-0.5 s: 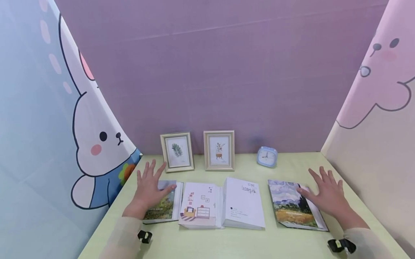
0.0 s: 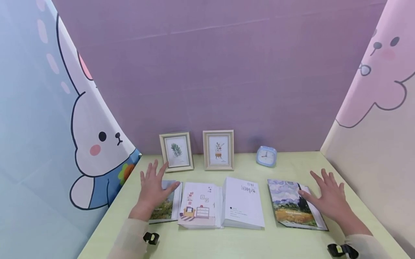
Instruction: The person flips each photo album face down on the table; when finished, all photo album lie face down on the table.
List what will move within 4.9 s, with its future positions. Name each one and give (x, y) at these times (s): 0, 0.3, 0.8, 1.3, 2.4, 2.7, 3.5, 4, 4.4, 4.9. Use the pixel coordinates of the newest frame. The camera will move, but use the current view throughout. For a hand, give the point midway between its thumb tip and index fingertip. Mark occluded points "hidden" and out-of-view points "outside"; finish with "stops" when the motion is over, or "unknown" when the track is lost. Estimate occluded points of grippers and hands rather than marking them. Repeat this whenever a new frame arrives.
left hand: (172, 173) (178, 172) (189, 172) (201, 174) (233, 184) (242, 187) (259, 193) (266, 198) (270, 201) (274, 202)
right hand: (306, 182) (307, 183) (307, 185) (305, 188) (298, 196) (298, 199) (297, 206) (299, 209) stops

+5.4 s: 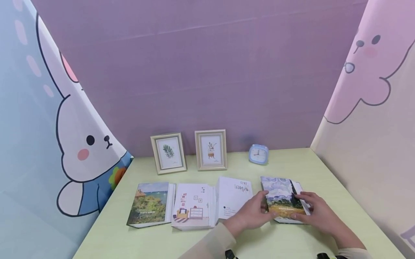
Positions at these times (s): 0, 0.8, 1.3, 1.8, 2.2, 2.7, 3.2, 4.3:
photo album with wheat field painting cover: (284, 199) (284, 196) (283, 195) (279, 194) (278, 193) (280, 193) (283, 193) (289, 195)
left hand: (272, 202) (273, 199) (275, 199) (275, 196) (276, 196) (277, 197) (280, 202) (283, 216)
right hand: (292, 207) (291, 202) (289, 200) (285, 198) (284, 198) (286, 198) (292, 193) (306, 189)

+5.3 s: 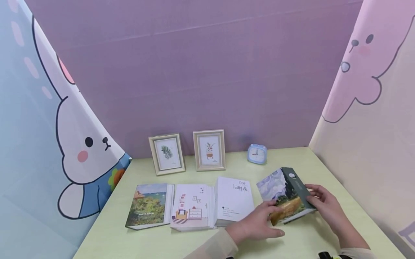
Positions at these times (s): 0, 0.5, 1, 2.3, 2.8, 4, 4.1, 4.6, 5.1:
left hand: (283, 221) (284, 225) (284, 227) (284, 226) (284, 226) (242, 194) (237, 192) (222, 193) (215, 195)
right hand: (305, 192) (304, 195) (305, 199) (303, 202) (304, 202) (280, 187) (272, 186) (252, 193) (248, 198)

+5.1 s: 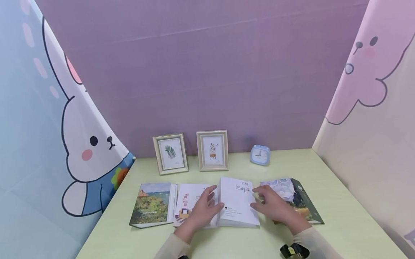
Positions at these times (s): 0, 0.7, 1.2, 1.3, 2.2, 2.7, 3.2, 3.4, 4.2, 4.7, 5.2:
right hand: (251, 198) (247, 203) (246, 204) (246, 204) (245, 204) (245, 203) (244, 203) (243, 202) (238, 200) stops

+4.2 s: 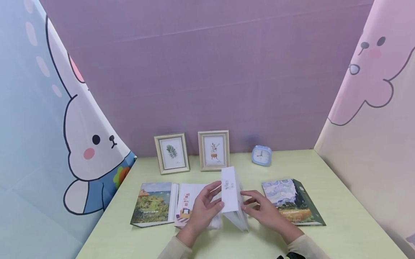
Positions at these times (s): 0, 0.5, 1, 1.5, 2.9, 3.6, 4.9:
white photo album with black lettering: (233, 199) (234, 199) (236, 199) (241, 199) (243, 201) (244, 203) (246, 205)
left hand: (220, 194) (221, 196) (225, 199) (230, 204) (233, 212) (232, 212) (235, 216)
right hand: (239, 200) (240, 199) (241, 198) (247, 194) (252, 192) (254, 193) (256, 199)

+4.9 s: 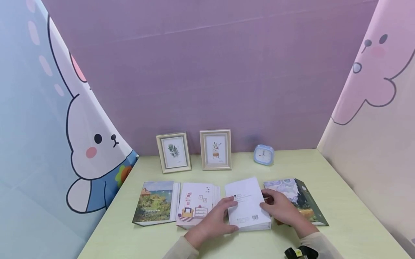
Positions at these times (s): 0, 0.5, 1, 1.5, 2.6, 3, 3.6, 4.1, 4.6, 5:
left hand: (237, 216) (238, 218) (237, 215) (225, 210) (177, 195) (178, 197) (183, 202) stops
right hand: (258, 198) (259, 198) (259, 196) (252, 192) (219, 196) (213, 204) (208, 212) stops

